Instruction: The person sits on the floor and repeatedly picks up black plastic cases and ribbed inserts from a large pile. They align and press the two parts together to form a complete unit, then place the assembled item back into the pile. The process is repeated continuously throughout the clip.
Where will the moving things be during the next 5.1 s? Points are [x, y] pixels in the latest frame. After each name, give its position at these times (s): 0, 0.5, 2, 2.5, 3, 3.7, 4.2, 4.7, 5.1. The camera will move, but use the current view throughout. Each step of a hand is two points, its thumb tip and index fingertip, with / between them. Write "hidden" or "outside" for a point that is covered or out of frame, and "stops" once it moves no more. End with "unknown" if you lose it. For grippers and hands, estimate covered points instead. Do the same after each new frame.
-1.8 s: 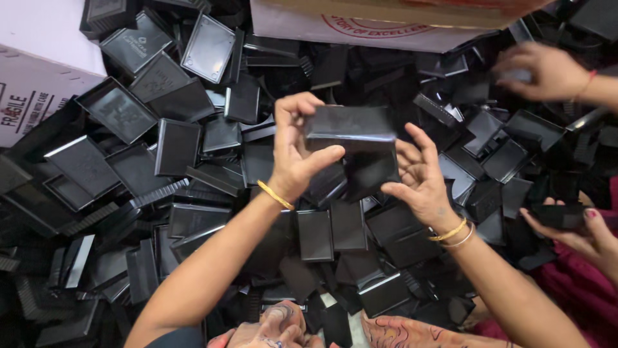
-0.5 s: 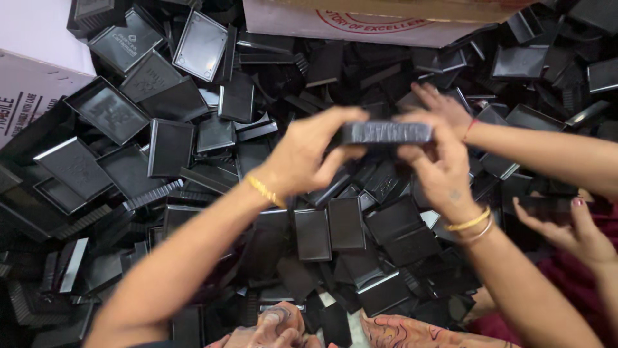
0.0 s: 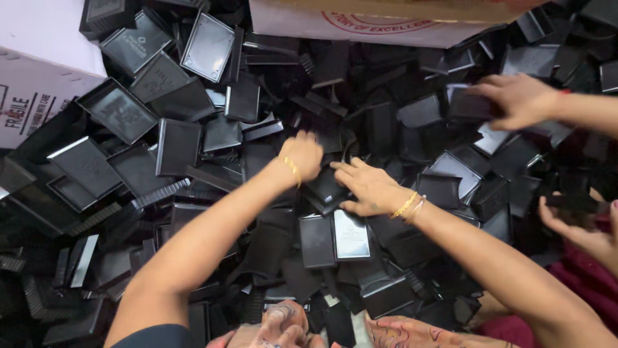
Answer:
black ribbed plastic insert: [326, 138] [336, 142] [384, 152] [390, 146] [369, 148] [365, 166] [388, 152] hidden hidden
black plastic case: [326, 189] [342, 197] [383, 140] [387, 159] [390, 168] [389, 167] [385, 141] hidden hidden
left hand: [318, 165]/[314, 152] [335, 159]/[324, 146] [351, 168]/[356, 124] [362, 169]/[360, 130] [373, 166]/[360, 125] [369, 194]/[370, 144] [358, 176]/[366, 140] [361, 17]/[361, 8] [352, 179]/[364, 166]
right hand: [345, 209]/[340, 182] [359, 212]/[357, 163] [388, 160]/[416, 113] [395, 164]/[413, 147] [370, 179]/[413, 127] [372, 210]/[392, 154] [398, 163]/[412, 119] [376, 190]/[374, 159] [367, 192]/[376, 166]

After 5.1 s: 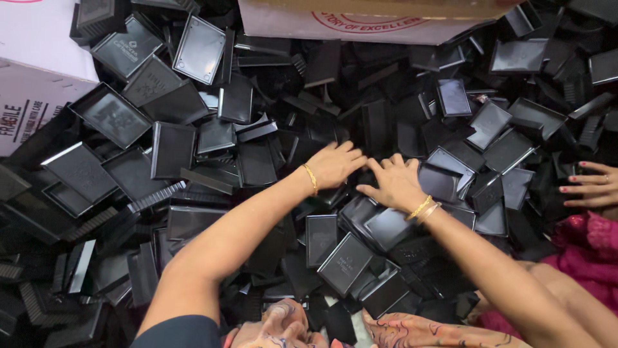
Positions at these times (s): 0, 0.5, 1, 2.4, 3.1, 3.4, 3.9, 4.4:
black plastic case: [367, 177] [376, 174] [380, 172] hidden hidden hidden hidden hidden
black plastic case: hidden hidden hidden hidden [387, 137] [443, 112] [437, 120] [506, 114]
left hand: [345, 179]/[356, 167] [360, 194]/[376, 153] [367, 205]/[367, 146] unknown
right hand: [359, 192]/[367, 166] [369, 201]/[375, 145] [372, 206]/[376, 143] [370, 150]/[393, 137] [389, 159]/[394, 150] [424, 135]/[449, 108] [437, 137]/[483, 99] [507, 119]/[557, 93]

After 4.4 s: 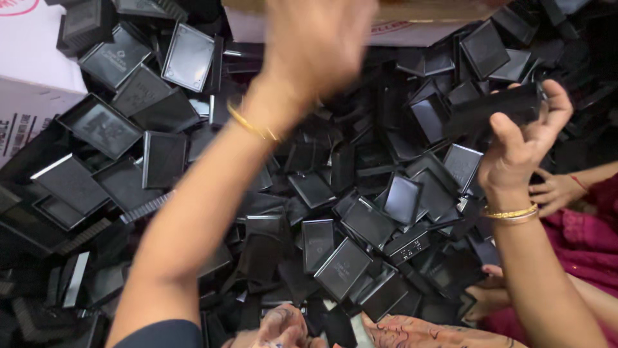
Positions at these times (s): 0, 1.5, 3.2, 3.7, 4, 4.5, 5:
black plastic case: [494, 110] [414, 141] hidden hidden hidden hidden hidden
black plastic case: hidden hidden hidden [431, 147] [432, 159] [412, 162] [412, 165]
black ribbed plastic insert: hidden hidden hidden hidden [362, 157] [389, 158] [383, 163]
left hand: [370, 57]/[374, 26] [335, 142]/[329, 121] [317, 18]/[318, 15] [377, 181]/[400, 176] [355, 176]/[376, 124] [381, 188]/[373, 153] [374, 197]/[380, 155]
right hand: [496, 116]/[544, 88] [404, 147]/[420, 112] [435, 155]/[460, 151] [426, 161]/[458, 134] [423, 178]/[462, 134] [402, 190]/[435, 121] [397, 198]/[430, 129]

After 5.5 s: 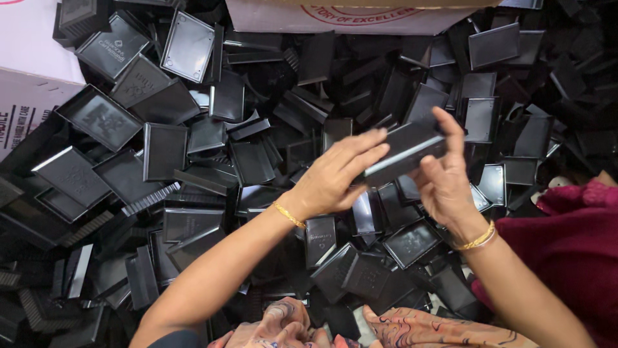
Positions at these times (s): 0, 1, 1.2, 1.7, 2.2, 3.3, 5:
black plastic case: hidden [394, 200] [394, 200] [394, 212] [391, 202] [380, 185] hidden
black ribbed plastic insert: hidden hidden hidden hidden [284, 62] [360, 174] hidden
left hand: [365, 185]/[379, 145] [309, 95]/[311, 62] [294, 72]/[298, 51] [289, 95]/[292, 55] [291, 106]/[303, 66] [356, 203]/[358, 164] unknown
right hand: [415, 164]/[434, 115] [403, 210]/[417, 179] [395, 211]/[403, 186] [370, 229]/[382, 214] [400, 185]/[388, 167] [395, 171]/[384, 144] [420, 187]/[454, 162]

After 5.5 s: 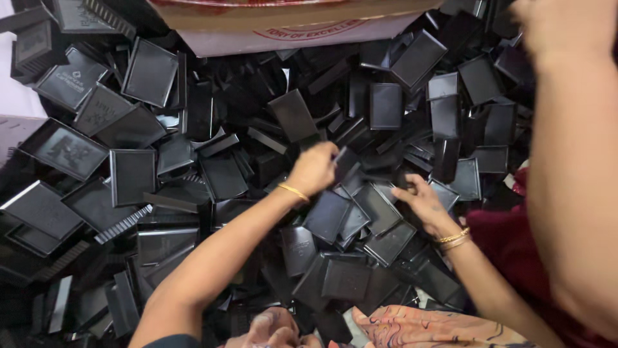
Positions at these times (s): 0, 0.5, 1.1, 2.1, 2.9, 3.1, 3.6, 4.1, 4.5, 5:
black plastic case: [388, 179] [395, 174] [346, 191] hidden hidden hidden hidden hidden hidden hidden
black ribbed plastic insert: [346, 280] [343, 281] [316, 218] hidden hidden hidden hidden hidden hidden hidden
black ribbed plastic insert: hidden hidden hidden [294, 179] [299, 184] [303, 200] [255, 159] [248, 168] [240, 170] [234, 175]
left hand: [330, 162]/[333, 152] [337, 297]/[354, 260] [328, 233]/[311, 186] outside [297, 221]/[294, 191] [300, 210]/[292, 184] [236, 156]/[267, 152] [232, 165]/[264, 160] [224, 168]/[256, 162] [221, 171]/[252, 163]
right hand: [390, 191]/[398, 176] [394, 159]/[396, 140] [347, 215]/[343, 150] [335, 232]/[329, 208] [356, 329]/[329, 324] [371, 303]/[347, 292] [363, 304]/[346, 293] [344, 323]/[333, 317] [332, 327]/[325, 323] [326, 320]/[321, 318]

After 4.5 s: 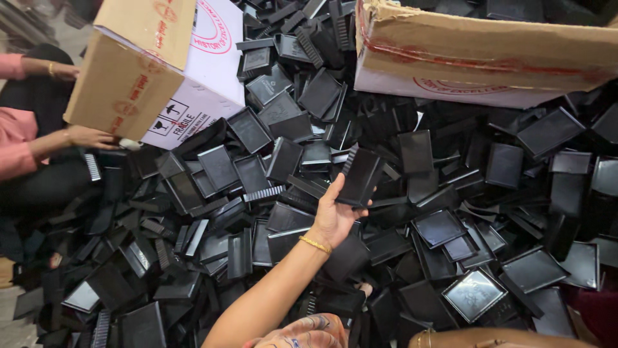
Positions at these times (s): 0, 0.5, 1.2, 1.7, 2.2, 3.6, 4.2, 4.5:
black ribbed plastic insert: [360, 177] [355, 180] [409, 204] [387, 169] hidden hidden hidden hidden
black plastic case: hidden [365, 325] [425, 214] [443, 223] [439, 225] [430, 229] hidden hidden
black ribbed plastic insert: hidden hidden hidden hidden [361, 175] [431, 219] hidden hidden
black plastic case: hidden hidden hidden hidden hidden hidden [423, 242] [429, 218]
left hand: [338, 174]/[363, 178] [335, 176]/[359, 178] [406, 221]/[401, 195] [369, 174]/[363, 156] [366, 203]/[367, 172] [407, 234]/[414, 203] [334, 221]/[333, 214] [338, 218]/[335, 208]
right hand: outside outside [436, 220]/[451, 184] [477, 211]/[464, 204] [477, 219]/[471, 195] [436, 233]/[440, 209] [435, 266]/[438, 247] [434, 244]/[433, 204]

